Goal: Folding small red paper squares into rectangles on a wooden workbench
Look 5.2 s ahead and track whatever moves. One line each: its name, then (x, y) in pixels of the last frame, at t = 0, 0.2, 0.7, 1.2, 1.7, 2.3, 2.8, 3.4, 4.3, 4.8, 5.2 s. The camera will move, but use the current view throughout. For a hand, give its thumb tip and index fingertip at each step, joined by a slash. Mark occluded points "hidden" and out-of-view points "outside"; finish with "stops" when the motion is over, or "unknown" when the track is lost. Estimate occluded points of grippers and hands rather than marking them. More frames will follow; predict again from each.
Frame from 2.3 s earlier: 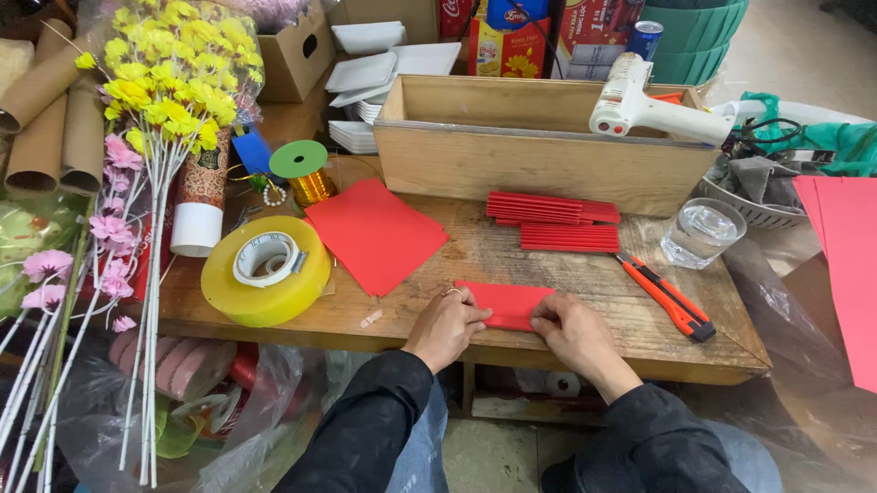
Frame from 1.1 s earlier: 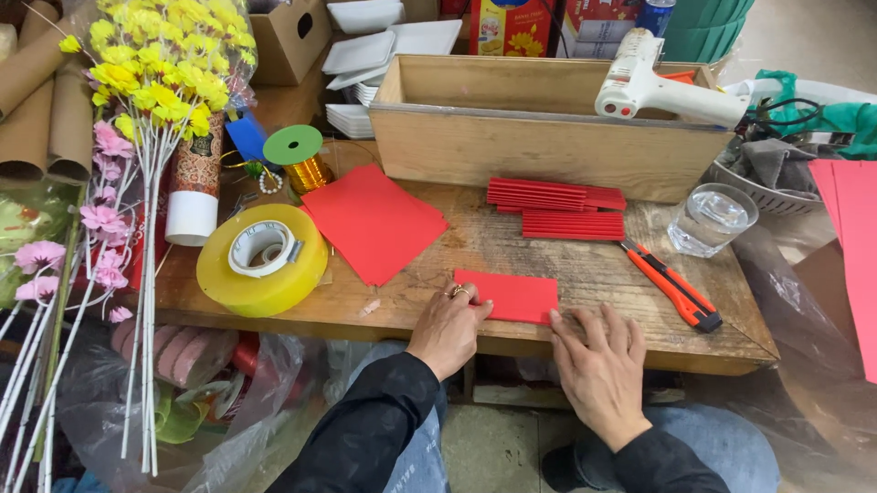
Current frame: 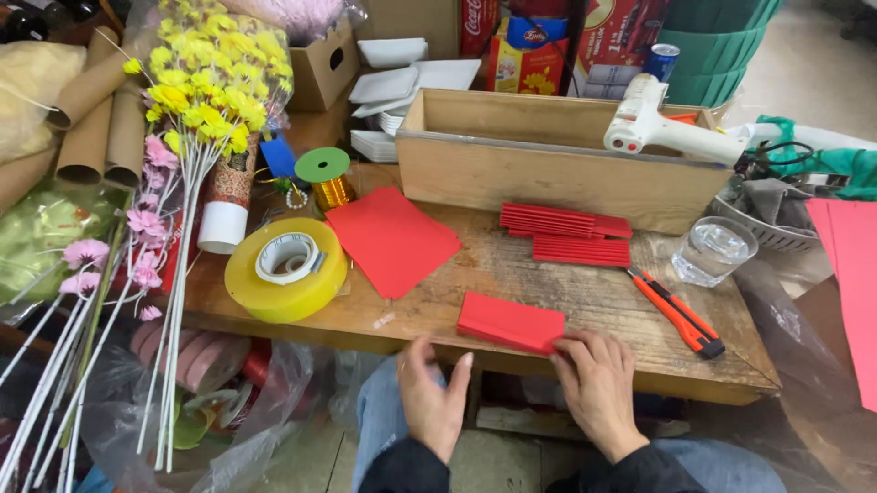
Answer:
folded red paper: (511, 323) (501, 346) (512, 360) (500, 328) (561, 390) (558, 386) (557, 433) (569, 431) (574, 458) stops
left hand: (465, 358)/(430, 338) (472, 356)/(466, 369) (477, 368)/(478, 367) (489, 357)/(491, 350) (531, 395)/(533, 390) (506, 374)/(507, 362) (526, 404)/(533, 399) (539, 415)/(543, 406) (548, 436)/(556, 412) (553, 438)/(558, 415) (555, 431)/(559, 413)
right hand: (553, 359)/(555, 345) (549, 381)/(549, 362) (555, 401)/(555, 404) (568, 388)/(565, 372) (544, 405)/(580, 310) (557, 420)/(571, 365) outside/(517, 485) (566, 439)/(606, 359) (570, 435)/(587, 376) (566, 432)/(590, 371) (567, 421)/(596, 368)

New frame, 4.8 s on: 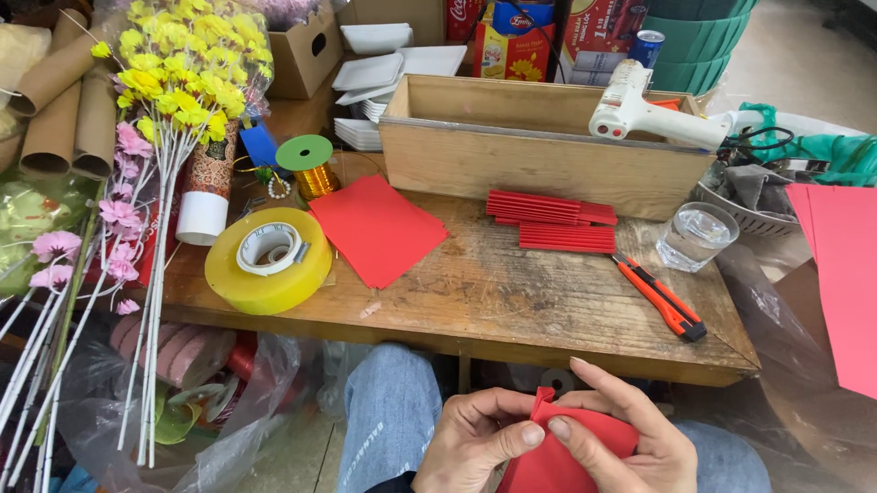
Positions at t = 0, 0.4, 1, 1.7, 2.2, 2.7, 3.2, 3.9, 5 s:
folded red paper: (562, 452) (563, 451) (552, 453) (560, 452) (560, 460) (563, 452) (557, 437) (543, 429) (516, 395)
left hand: (540, 431)/(545, 407) (543, 423)/(547, 406) (532, 409)/(535, 415) (543, 423)/(559, 397) (548, 428)/(561, 417) (535, 434)/(544, 430) (515, 437)/(516, 426) (495, 436)/(497, 424) (457, 406)/(456, 408)
right hand: (554, 424)/(578, 363) (554, 414)/(583, 359) (544, 423)/(567, 360) (567, 414)/(588, 354) (574, 404)/(580, 355) (590, 402)/(606, 357) (626, 404)/(646, 358) (584, 434)/(572, 412) (597, 395)/(604, 374)

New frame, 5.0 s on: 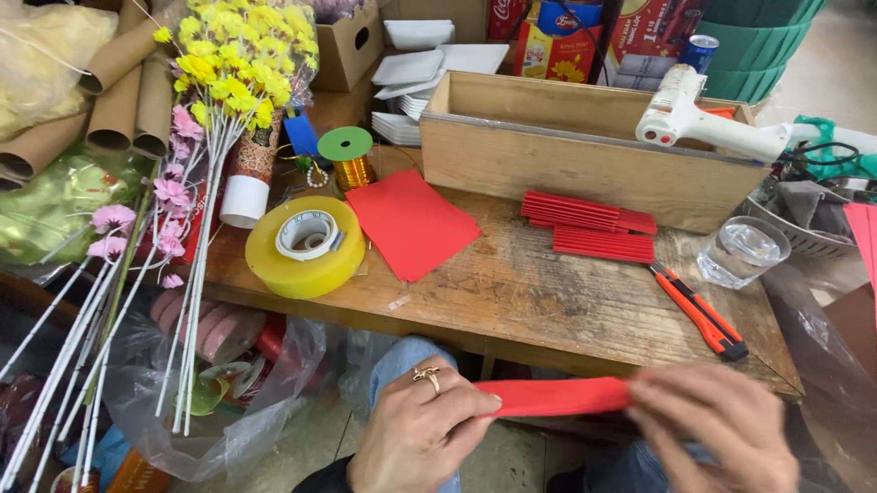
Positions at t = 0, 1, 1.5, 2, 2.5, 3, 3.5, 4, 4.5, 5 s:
folded red paper: (552, 397) (540, 422) (556, 405) (555, 403) (535, 306) (534, 307) (536, 326) (536, 324) stops
left hand: (492, 403)/(492, 404) (531, 383)/(526, 355) (529, 376)/(522, 368) (534, 382)/(536, 373) (520, 320)/(521, 320) (511, 329)/(525, 317) (508, 345)/(524, 333) (523, 341)/(524, 336) (517, 338)/(520, 333) (517, 337)/(521, 336)
right hand: (636, 406)/(645, 384) (581, 404)/(560, 398) (622, 395)/(608, 384) (595, 394)/(591, 361) (569, 334)/(565, 314) (562, 339)/(559, 320) (568, 360)/(554, 342) (558, 349)/(555, 343) (567, 332)/(566, 326) (569, 334)/(566, 327)

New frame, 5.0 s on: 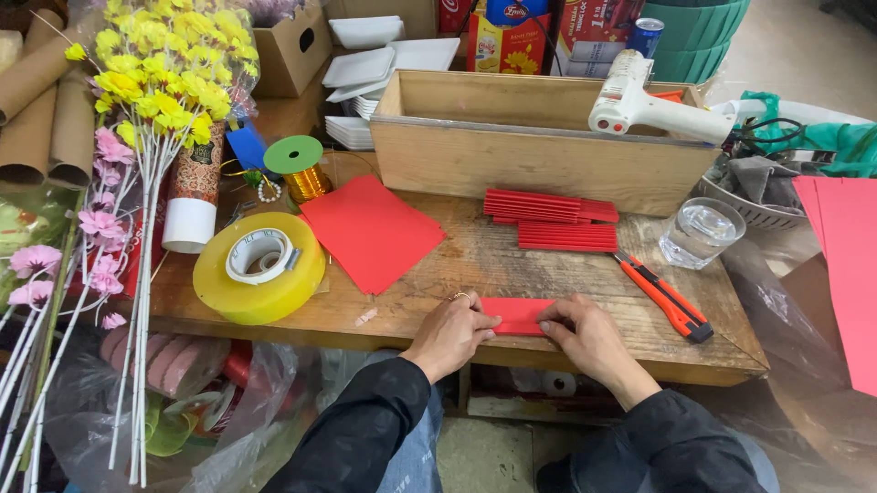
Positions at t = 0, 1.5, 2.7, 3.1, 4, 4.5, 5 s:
folded red paper: (514, 316) (513, 317) (510, 316) (506, 332) (546, 356) (524, 314) (511, 316)
left hand: (491, 336)/(495, 334) (495, 332)/(493, 337) (470, 385)/(465, 317) (490, 363)/(493, 369) (522, 363)/(524, 341) (496, 326)/(504, 311) (471, 333)/(493, 314)
right hand: (543, 327)/(540, 320) (543, 360)/(544, 324) (557, 358)/(557, 326) (560, 367)/(555, 339) (583, 377)/(560, 357) (569, 339)/(560, 324) (547, 339)/(545, 327)

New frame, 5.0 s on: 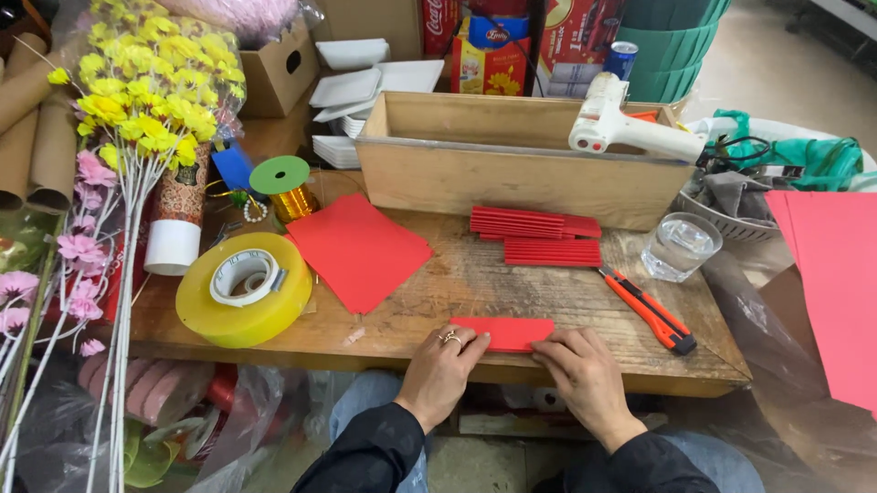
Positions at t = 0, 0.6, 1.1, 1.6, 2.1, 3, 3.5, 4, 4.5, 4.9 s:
folded red paper: (502, 333) (507, 335) (517, 344) (501, 378) (507, 418) (507, 340) stops
left hand: (462, 351)/(483, 332) (464, 345)/(479, 333) (473, 342)/(481, 308) (477, 375)/(456, 317) (481, 402)/(465, 365) (476, 355)/(489, 352) (485, 359)/(489, 348) (485, 355)/(490, 351) (494, 365)/(489, 330) (520, 408)/(500, 342)
right hand: (537, 356)/(535, 343) (544, 359)/(542, 328) (550, 351)/(551, 338) (554, 382)/(556, 372) (563, 426)/(561, 403) (523, 364)/(517, 351) (517, 348)/(514, 338) (524, 347)/(522, 340) (525, 347)/(524, 342) (515, 360)/(514, 341)

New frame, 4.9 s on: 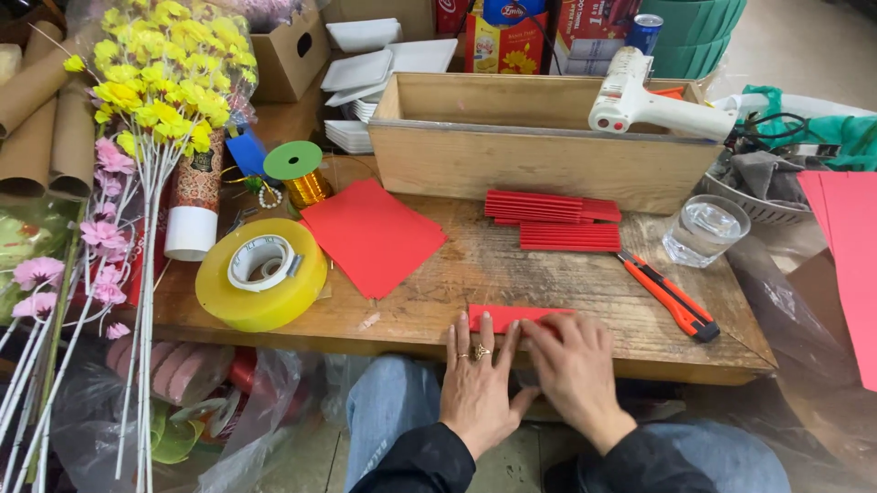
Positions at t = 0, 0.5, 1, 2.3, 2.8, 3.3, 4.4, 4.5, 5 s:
left hand: (534, 390)/(515, 324) (526, 390)/(513, 321) (552, 405)/(545, 322) unknown
right hand: (529, 343)/(528, 323) (567, 348)/(561, 322) (575, 345)/(570, 324) unknown

